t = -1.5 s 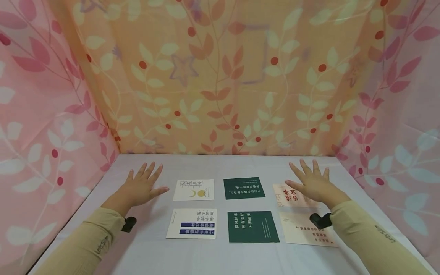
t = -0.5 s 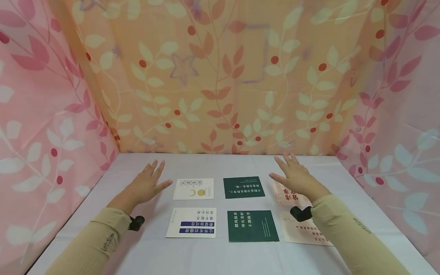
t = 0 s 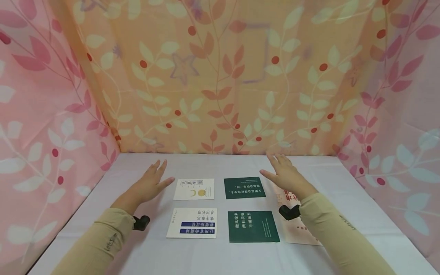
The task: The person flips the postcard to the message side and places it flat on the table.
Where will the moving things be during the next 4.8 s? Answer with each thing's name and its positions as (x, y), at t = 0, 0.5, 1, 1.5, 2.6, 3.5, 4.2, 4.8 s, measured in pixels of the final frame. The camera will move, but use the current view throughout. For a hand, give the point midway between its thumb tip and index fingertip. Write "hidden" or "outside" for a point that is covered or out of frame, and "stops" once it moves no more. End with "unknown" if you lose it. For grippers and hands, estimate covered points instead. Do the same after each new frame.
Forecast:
right hand: (264, 162) (254, 159) (243, 159) (231, 163) (218, 173) (216, 182) (213, 188) (211, 189)

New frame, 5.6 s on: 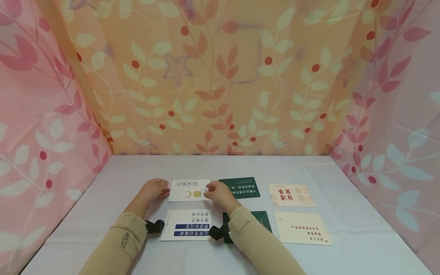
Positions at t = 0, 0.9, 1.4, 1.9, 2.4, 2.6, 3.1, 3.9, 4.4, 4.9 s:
white postcard with gold sun and moon: (189, 190) (188, 188) (190, 188) (190, 188) (191, 188) (192, 187) (194, 185) (196, 182) stops
left hand: (166, 184) (168, 186) (170, 187) (170, 188) (171, 188) (171, 187) (172, 187) (174, 185) (175, 184) (173, 181)
right hand: (204, 192) (204, 191) (206, 190) (209, 189) (210, 188) (211, 188) (213, 185) (215, 182) stops

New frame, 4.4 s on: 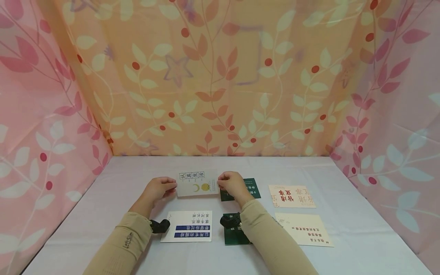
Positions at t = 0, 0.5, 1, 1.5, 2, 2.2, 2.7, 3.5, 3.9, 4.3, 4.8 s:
white postcard with gold sun and moon: (197, 183) (196, 183) (196, 182) (196, 181) (196, 182) (196, 183) (196, 184) (197, 185) (198, 187) (198, 189) (198, 193)
right hand: (216, 182) (216, 181) (216, 181) (215, 182) (216, 182) (216, 182) (217, 182) (216, 182) (218, 184) (218, 187) (217, 192)

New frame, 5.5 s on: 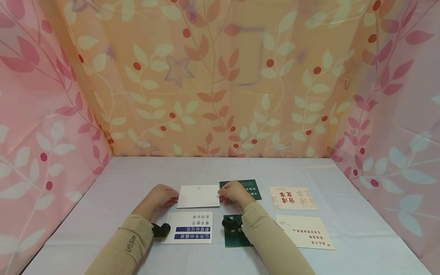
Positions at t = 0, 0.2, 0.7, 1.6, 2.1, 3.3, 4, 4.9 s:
left hand: (177, 196) (177, 195) (176, 194) (187, 187) (197, 184) (218, 187) stops
right hand: (217, 195) (217, 195) (219, 193) (231, 185) (241, 183) (259, 184) stops

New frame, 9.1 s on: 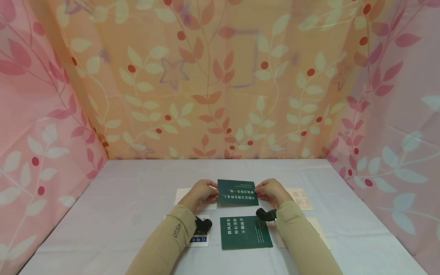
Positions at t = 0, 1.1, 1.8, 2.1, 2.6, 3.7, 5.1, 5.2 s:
dark green postcard with two lines of white text: (237, 192) (237, 186) (237, 185) (237, 184) (237, 183) (237, 185) (237, 189) (237, 189)

